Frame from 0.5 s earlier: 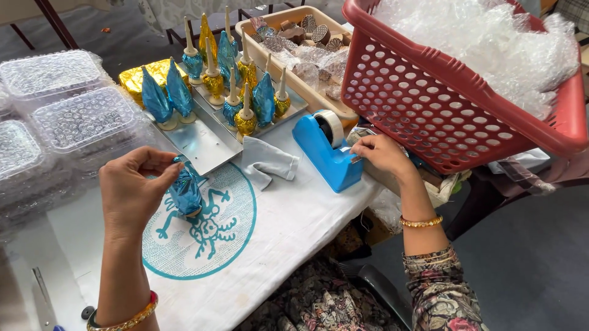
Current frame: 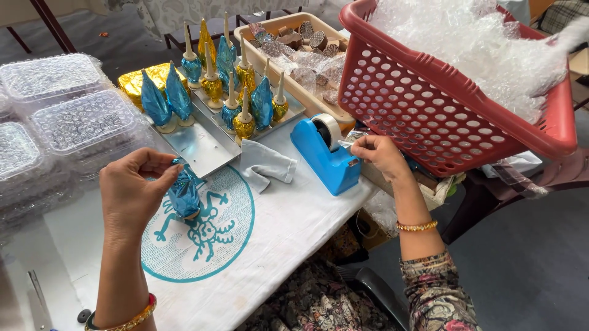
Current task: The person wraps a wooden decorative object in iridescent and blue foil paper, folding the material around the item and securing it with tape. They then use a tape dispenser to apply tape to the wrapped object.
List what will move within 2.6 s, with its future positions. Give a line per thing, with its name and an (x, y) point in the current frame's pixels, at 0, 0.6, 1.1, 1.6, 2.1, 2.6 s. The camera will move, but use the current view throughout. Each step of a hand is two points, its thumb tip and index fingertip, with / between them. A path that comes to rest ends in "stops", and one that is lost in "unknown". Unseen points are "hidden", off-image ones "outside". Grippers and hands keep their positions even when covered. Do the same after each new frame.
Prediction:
small strip of clear tape: (345, 144) (358, 164) (353, 163) (195, 155) (179, 156) (173, 158)
right hand: (350, 151)/(351, 152) (359, 169)/(366, 157) (354, 173)/(362, 160) (200, 160)/(192, 142) (179, 162)/(171, 146) (176, 161)/(170, 148)

